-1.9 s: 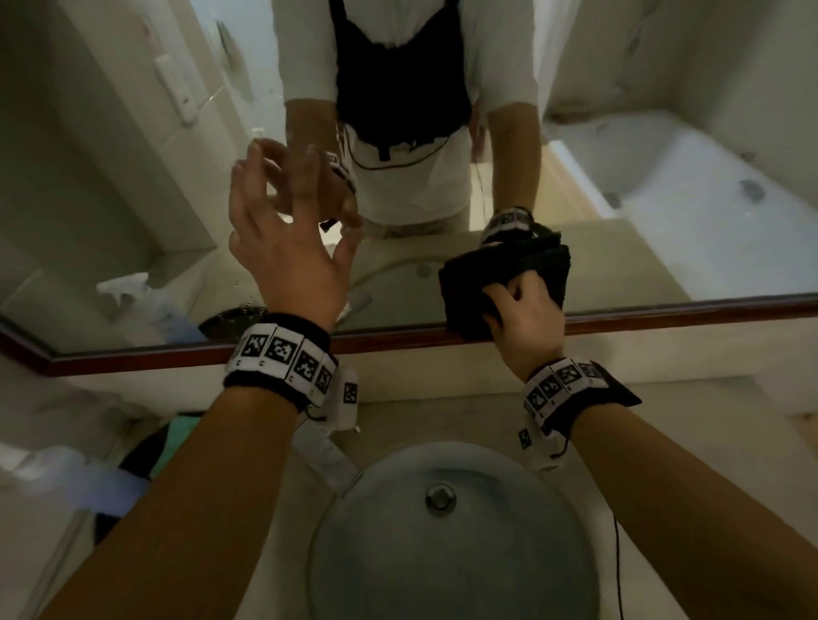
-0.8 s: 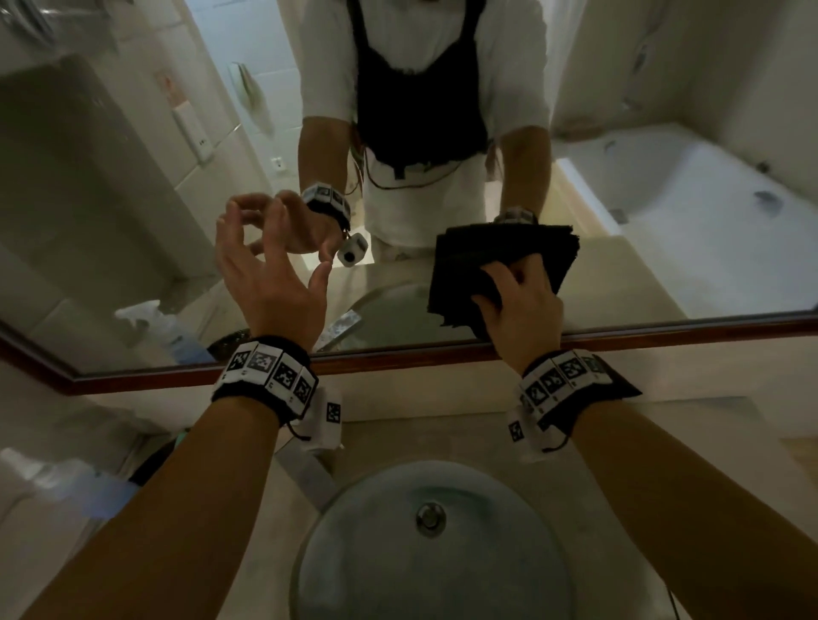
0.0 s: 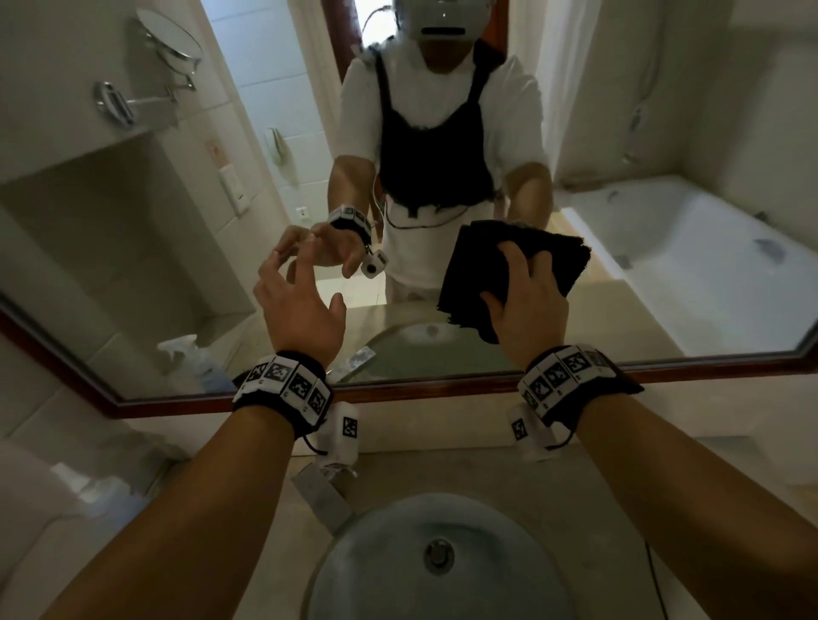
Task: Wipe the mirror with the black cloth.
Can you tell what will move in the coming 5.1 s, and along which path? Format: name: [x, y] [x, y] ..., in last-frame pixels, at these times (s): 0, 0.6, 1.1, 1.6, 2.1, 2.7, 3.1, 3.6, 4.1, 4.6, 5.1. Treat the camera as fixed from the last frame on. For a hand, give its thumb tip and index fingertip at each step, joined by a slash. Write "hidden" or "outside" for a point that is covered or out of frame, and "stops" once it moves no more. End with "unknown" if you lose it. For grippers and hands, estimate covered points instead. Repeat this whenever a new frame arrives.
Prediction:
folded black cloth: [511, 276] [444, 183] [346, 52] outside [107, 5] outside [37, 73] outside [17, 63] outside outside
left hand: [339, 294]/[305, 240] [250, 232]/[212, 182] [61, 136]/outside [29, 127]/outside [29, 128]/outside outside outside outside outside outside outside
right hand: [485, 295]/[502, 250] [421, 208]/[423, 145] [325, 82]/outside [219, 25]/outside [108, 69]/outside outside [48, 133]/outside outside [36, 123]/outside outside outside

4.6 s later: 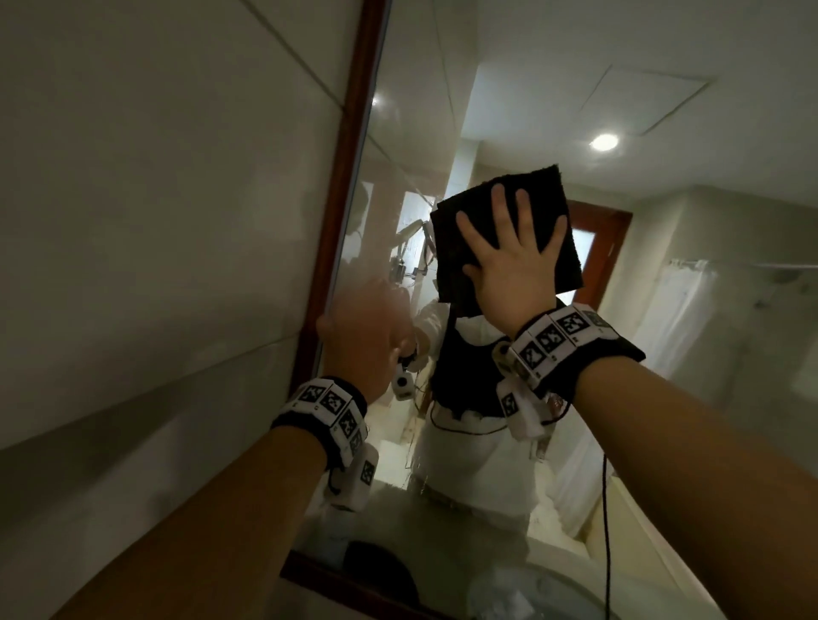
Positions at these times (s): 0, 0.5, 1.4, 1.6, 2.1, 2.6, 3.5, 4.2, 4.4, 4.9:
folded black cloth: [506, 239] [437, 308] [425, 197] [402, 232] [472, 246] [428, 237] [438, 289] [374, 317] [367, 328] [385, 346]
left hand: [398, 360]/[394, 296] [374, 339]/[371, 317] [350, 340]/[361, 309] [343, 340]/[363, 318] [342, 344]/[357, 335] [359, 316]/[361, 297] [466, 309]/[446, 258] [401, 346]/[395, 288] [392, 362]/[387, 304] [406, 378]/[404, 321]
right hand: [466, 264]/[463, 212] [415, 345]/[392, 302] [389, 230]/[370, 180] [376, 277]/[342, 235] [439, 280]/[420, 233] [389, 263]/[383, 215] [624, 337]/[649, 281] [628, 359]/[682, 313] stops

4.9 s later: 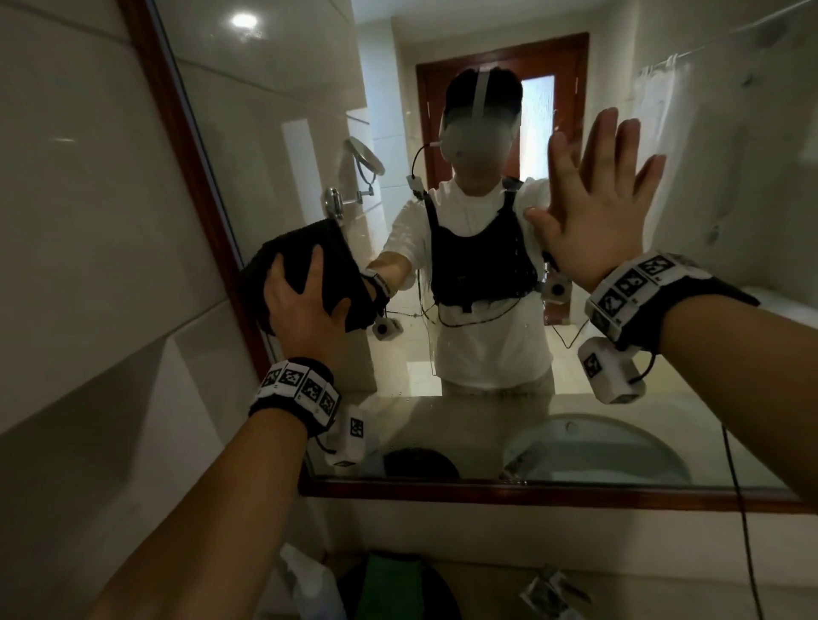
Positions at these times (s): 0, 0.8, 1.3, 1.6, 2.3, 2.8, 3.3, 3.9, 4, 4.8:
folded black cloth: [307, 280] [395, 237] [297, 256] [361, 251] [532, 236] [495, 238] [465, 199] [679, 159] [663, 157] [483, 249]
left hand: [342, 302]/[314, 250] [435, 267]/[414, 204] [335, 274]/[294, 222] [404, 278]/[372, 219] [575, 273]/[569, 200] [533, 269]/[516, 200] [509, 221]/[477, 153] [710, 212]/[739, 120] [689, 207]/[716, 111] [520, 278]/[488, 216]
right hand: [531, 205]/[565, 132] [529, 204]/[561, 140] [531, 205]/[561, 141] [559, 203]/[564, 146] [741, 243]/[803, 150] [745, 245]/[806, 151] [766, 205]/[814, 120] [758, 212]/outside [762, 210]/outside [766, 209]/[814, 129]

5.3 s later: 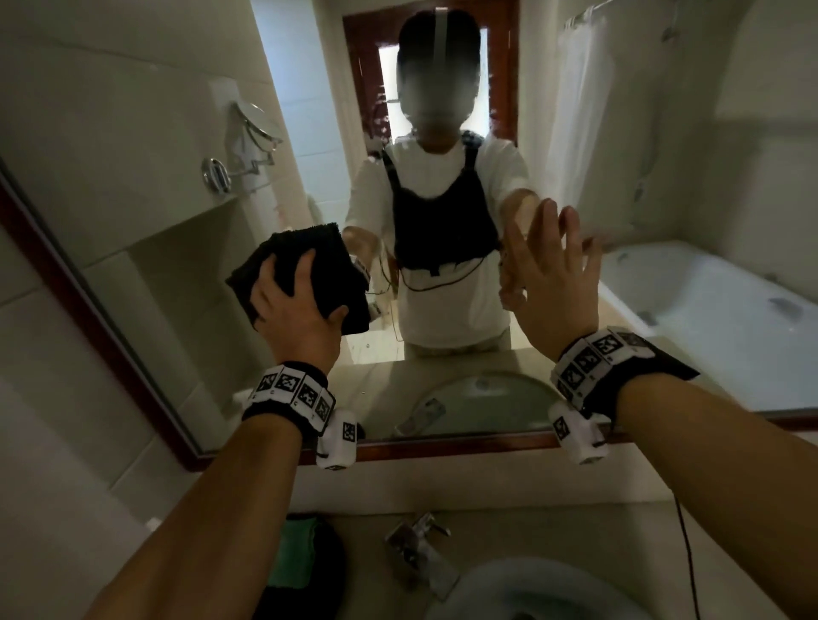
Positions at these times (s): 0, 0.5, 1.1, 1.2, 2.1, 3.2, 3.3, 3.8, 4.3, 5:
folded black cloth: [300, 283] [392, 288] [303, 292] [285, 298] [417, 288] [321, 355] [340, 348] [431, 322] [321, 365] [311, 389]
left hand: [342, 309]/[304, 256] [432, 320]/[418, 262] [345, 322]/[306, 272] [326, 323]/[280, 279] [460, 315]/[441, 257] [353, 371]/[311, 336] [375, 367]/[335, 328] [460, 352]/[454, 303] [353, 387]/[321, 349] [345, 407]/[309, 373]
right hand: [509, 291]/[519, 224] [505, 298]/[514, 231] [503, 299]/[515, 233] [502, 300]/[515, 235] [500, 301]/[513, 240] [495, 299]/[512, 247] [494, 298]/[513, 248] [492, 304]/[509, 252] [501, 307]/[510, 258] [494, 385]/[505, 336]

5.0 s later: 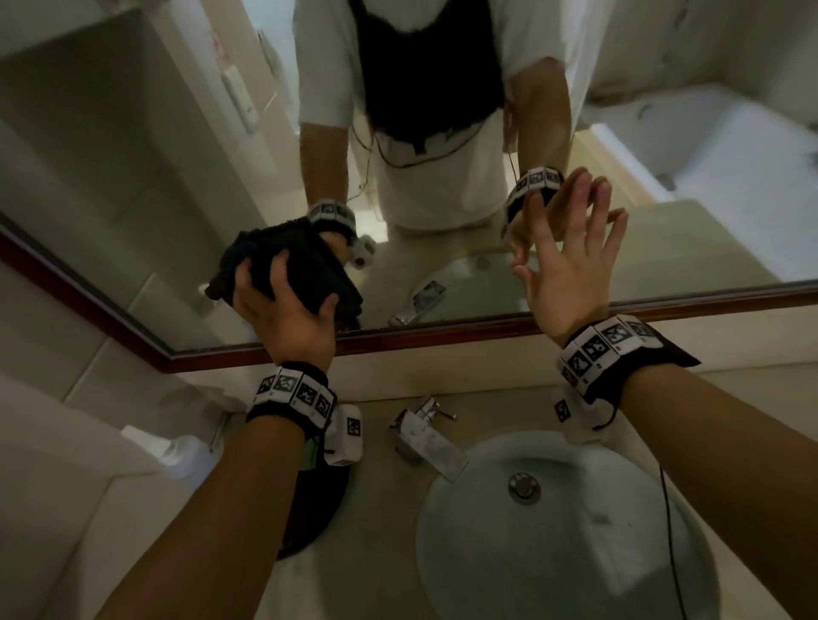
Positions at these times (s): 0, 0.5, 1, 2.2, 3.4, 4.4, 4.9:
folded black cloth: [284, 275] [400, 263] [378, 266] [415, 286] [483, 282] [345, 283] [233, 312]
left hand: [331, 295]/[278, 255] [439, 292]/[427, 249] [408, 291]/[386, 254] [463, 313]/[436, 274] [511, 317]/[508, 268] [385, 301]/[354, 266] [275, 330]/[237, 304]
right hand: [517, 260]/[540, 193] [518, 258]/[539, 194] [515, 259]/[537, 197] [512, 260]/[530, 208] [642, 262]/[643, 200] [515, 273]/[533, 213] [404, 273]/[456, 200]

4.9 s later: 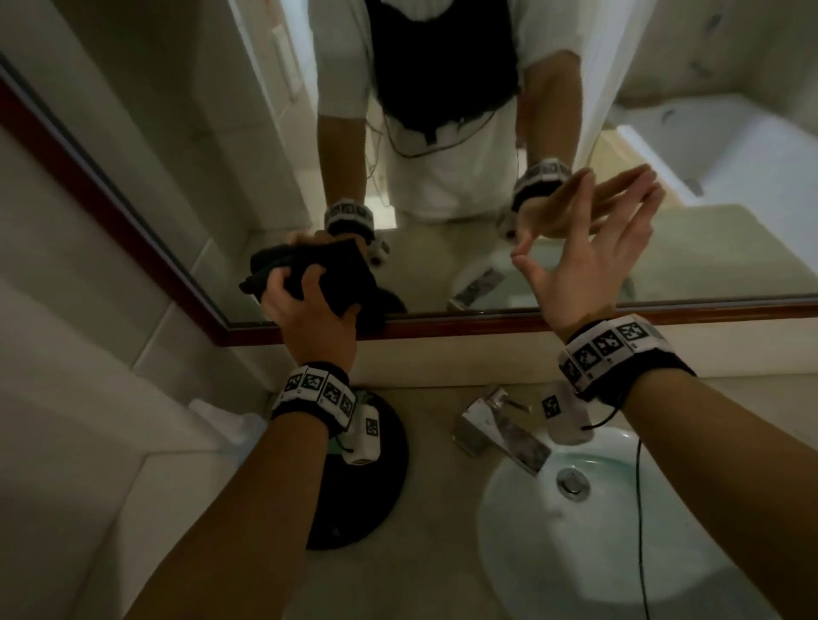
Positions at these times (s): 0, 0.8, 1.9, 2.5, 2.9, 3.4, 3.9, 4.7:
folded black cloth: [313, 284] [262, 288] [238, 293] [296, 283] [244, 229] [358, 146] [183, 60] [461, 39]
left hand: [353, 306]/[319, 275] [301, 303]/[262, 276] [273, 304]/[237, 285] [339, 299]/[300, 265] [286, 248]/[233, 202] [415, 185]/[380, 106] [251, 98]/outside [516, 95]/outside
right hand: [513, 253]/[595, 175] [509, 252]/[589, 186] [447, 263]/[461, 193] [446, 266]/[457, 200] [467, 276]/[466, 204] [570, 112]/outside [558, 123]/outside [553, 128]/[609, 15]

